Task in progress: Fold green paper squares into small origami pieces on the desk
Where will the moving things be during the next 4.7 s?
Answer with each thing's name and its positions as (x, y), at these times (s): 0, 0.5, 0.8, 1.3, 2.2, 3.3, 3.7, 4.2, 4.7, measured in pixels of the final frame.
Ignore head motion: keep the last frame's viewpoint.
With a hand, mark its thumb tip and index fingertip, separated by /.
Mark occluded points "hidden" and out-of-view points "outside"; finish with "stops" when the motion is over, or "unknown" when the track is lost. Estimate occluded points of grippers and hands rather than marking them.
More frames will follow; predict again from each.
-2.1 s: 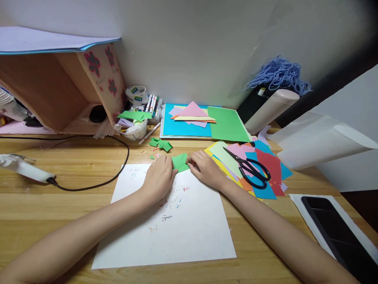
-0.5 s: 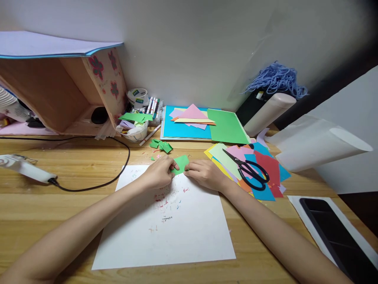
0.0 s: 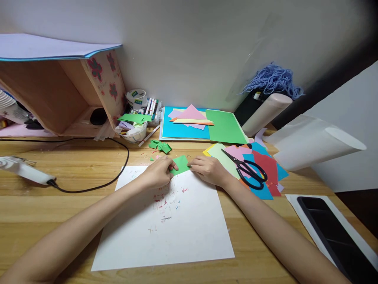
green origami paper square: (180, 165) (180, 165) (182, 162) (182, 173) (179, 176) (181, 175) (182, 176) (180, 177) (182, 180)
left hand: (170, 174)/(176, 171) (180, 176)/(176, 168) (180, 170)/(177, 171) (183, 163)/(182, 168) (182, 163)/(183, 171) (182, 163)/(182, 169) (183, 165)/(183, 170) (183, 167)/(181, 171) (182, 172)/(183, 176)
right hand: (194, 166)/(192, 172) (193, 168)/(190, 171) (189, 170)/(186, 170) (188, 162)/(187, 163) (189, 170)/(182, 168) (185, 166)/(189, 170) (185, 166)/(189, 172) (184, 169)/(188, 173) (185, 174)/(188, 178)

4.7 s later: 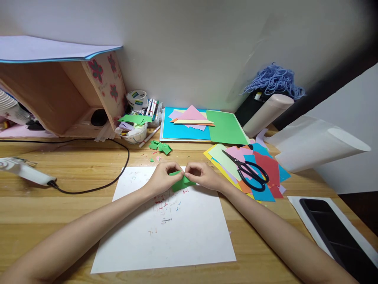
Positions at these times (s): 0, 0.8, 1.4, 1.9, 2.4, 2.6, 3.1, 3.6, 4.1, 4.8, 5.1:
green origami paper square: (182, 181) (188, 175) (186, 178) (190, 180) (189, 177) (189, 178) (185, 162) stops
left hand: (183, 173)/(183, 177) (184, 169)/(181, 175) (186, 168)/(183, 175) (188, 176)/(184, 177) (187, 174)/(184, 176) (189, 175)/(184, 176) (184, 164)/(181, 172) (184, 165)/(182, 172) (186, 167)/(184, 173) (186, 167)/(186, 175) (187, 171)/(185, 177)
right hand: (186, 175)/(189, 179) (189, 163)/(191, 168) (188, 166)/(188, 173) (189, 164)/(193, 173) (185, 171)/(188, 172) (187, 168)/(189, 172) (184, 180)/(183, 167) (186, 174)/(182, 172) (188, 165)/(190, 167) (187, 166)/(191, 170) (187, 167)/(192, 170)

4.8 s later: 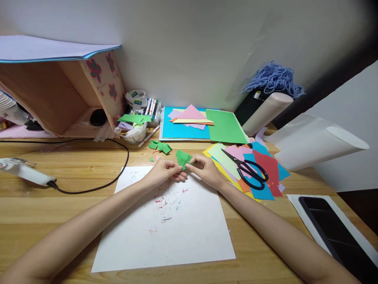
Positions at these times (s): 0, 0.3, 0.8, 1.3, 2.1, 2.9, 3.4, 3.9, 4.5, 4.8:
green origami paper square: (183, 159) (183, 160) (183, 161) (182, 162) (182, 162) (183, 162) (183, 161) (183, 162) (185, 164) (183, 169)
left hand: (186, 166)/(185, 174) (186, 170)/(185, 176) (187, 170)/(185, 178) (188, 172)/(185, 179) (188, 172)/(183, 179) (188, 173)/(183, 179) (188, 170)/(184, 178) (188, 173)/(184, 179) (181, 168)/(176, 174) (178, 172)/(176, 173)
right hand: (186, 165)/(191, 169) (187, 166)/(191, 170) (187, 167)/(192, 171) (186, 168)/(192, 172) (187, 165)/(191, 169) (188, 165)/(192, 169) (186, 167)/(192, 169) (186, 167)/(192, 170) (185, 175)/(187, 174) (184, 181)/(186, 179)

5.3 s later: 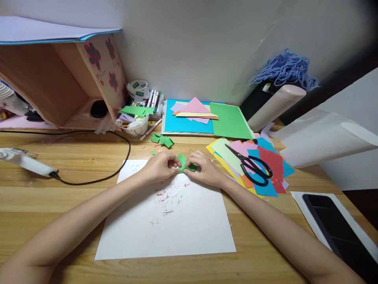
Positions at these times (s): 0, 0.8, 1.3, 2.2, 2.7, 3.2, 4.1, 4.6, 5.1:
right hand: (185, 171)/(187, 171) (185, 170)/(190, 170) (186, 170)/(190, 171) (187, 170)/(190, 170) (188, 169)/(190, 168) (189, 168)/(191, 168) (189, 164)/(192, 167) (190, 163)/(192, 164) (193, 160)/(194, 165)

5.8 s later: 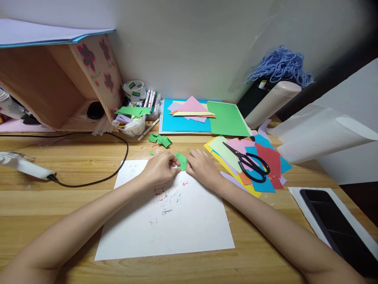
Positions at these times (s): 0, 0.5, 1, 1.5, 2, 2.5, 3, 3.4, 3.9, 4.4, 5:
green origami paper square: (182, 162) (182, 160) (181, 162) (182, 162) (184, 162) (185, 162) (181, 161) (184, 164) (181, 171) (179, 163) (182, 165)
left hand: (179, 169)/(177, 167) (178, 169)/(178, 167) (177, 168)/(178, 167) (177, 168)/(178, 167) (181, 166)/(177, 167) (182, 164)/(176, 166) (178, 157)/(177, 162) (183, 161)/(184, 160) (185, 165)/(184, 167) (184, 166)/(178, 160) (182, 172)/(178, 173)
right hand: (190, 162)/(190, 166) (187, 170)/(184, 171) (186, 173)/(184, 175) (191, 168)/(195, 174) (195, 169)/(199, 175) (197, 164)/(197, 171) (188, 169)/(185, 168) (190, 159)/(188, 162) (189, 165)/(185, 164) (187, 170)/(185, 170) (187, 171)/(188, 172)

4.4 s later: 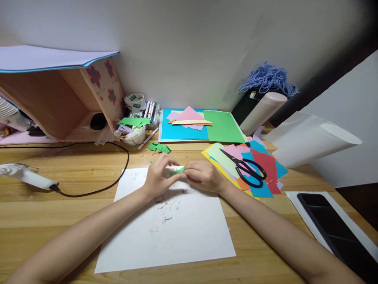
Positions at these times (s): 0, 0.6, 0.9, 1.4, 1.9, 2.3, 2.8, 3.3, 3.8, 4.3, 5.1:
left hand: (184, 173)/(178, 167) (182, 179)/(178, 180) (181, 175)/(176, 178) (180, 173)/(175, 176) (181, 176)/(177, 174) (180, 174)/(175, 176) (180, 171)/(175, 175) (180, 171)/(173, 176) (178, 172)/(182, 169) (180, 173)/(182, 171) (181, 174)/(180, 175)
right hand: (187, 177)/(184, 178) (187, 178)/(187, 179) (185, 176)/(188, 175) (184, 172)/(189, 174) (185, 172)/(189, 174) (185, 172)/(190, 173) (186, 169)/(189, 173) (186, 170)/(190, 173) (188, 172)/(185, 172) (190, 174)/(188, 178) (188, 175)/(185, 174)

